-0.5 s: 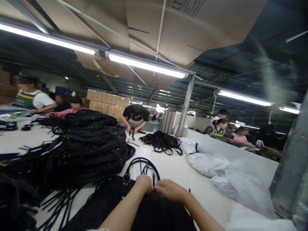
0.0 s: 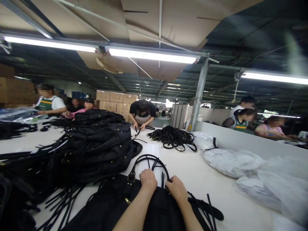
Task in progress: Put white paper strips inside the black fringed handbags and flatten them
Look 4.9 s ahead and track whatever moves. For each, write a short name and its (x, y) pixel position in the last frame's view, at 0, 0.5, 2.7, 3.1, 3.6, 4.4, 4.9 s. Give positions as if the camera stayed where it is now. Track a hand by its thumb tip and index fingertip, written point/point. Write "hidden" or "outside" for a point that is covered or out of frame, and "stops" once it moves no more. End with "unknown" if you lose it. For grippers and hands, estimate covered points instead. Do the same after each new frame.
black fringed handbag: (144, 209) (142, 208) (154, 218) (155, 225) (142, 218) (127, 205) (129, 200)
small narrow white paper strip: outside outside outside outside outside (160, 177) (160, 153)
right hand: (169, 181)/(169, 181) (170, 170)/(168, 169) outside outside outside (144, 173)/(151, 180) (146, 167)/(146, 159)

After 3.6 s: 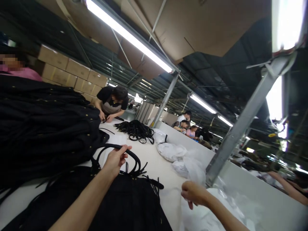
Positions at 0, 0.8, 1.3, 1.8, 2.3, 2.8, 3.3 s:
black fringed handbag: (111, 204) (97, 196) (100, 191) (96, 191) stops
small narrow white paper strip: (182, 200) (125, 167) (129, 146) (130, 142) (129, 143) (128, 148) (126, 151)
left hand: (127, 146)/(125, 147) (125, 145)/(123, 148) (127, 146)/(125, 145) (127, 143)/(129, 149) (122, 145)/(124, 152) (121, 147)/(124, 151) (119, 147)/(121, 149)
right hand: (179, 196)/(185, 196) (118, 164)/(121, 170) (125, 159)/(123, 151) (126, 141)/(126, 148) (123, 143)/(122, 147) (124, 143)/(124, 146) (117, 148)/(122, 153)

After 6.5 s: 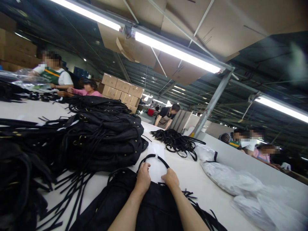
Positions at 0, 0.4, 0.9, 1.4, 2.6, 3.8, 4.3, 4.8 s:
black fringed handbag: (149, 209) (151, 209) outside outside outside outside outside outside
long wide white paper strip: (156, 168) (158, 170) (172, 212) outside outside outside outside outside
left hand: (145, 172)/(151, 167) (145, 171)/(150, 164) (153, 172)/(152, 173) unknown
right hand: (161, 172)/(163, 171) (167, 163)/(166, 165) outside outside outside outside unknown

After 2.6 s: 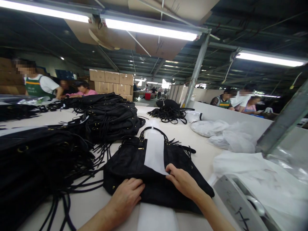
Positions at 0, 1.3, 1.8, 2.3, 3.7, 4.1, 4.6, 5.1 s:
black fringed handbag: (154, 172) (156, 175) (153, 162) (154, 169) (157, 174) (158, 173) stops
long wide white paper strip: (155, 154) (154, 158) (154, 158) (151, 160) (150, 161) (156, 155) stops
left hand: (138, 197)/(146, 188) (129, 197)/(138, 187) unknown
right hand: (169, 175)/(167, 175) (172, 204)/(163, 202) unknown

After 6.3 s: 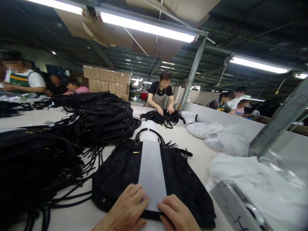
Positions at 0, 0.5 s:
long wide white paper strip: (152, 173) (153, 181)
right hand: (164, 210)/(157, 207) outside

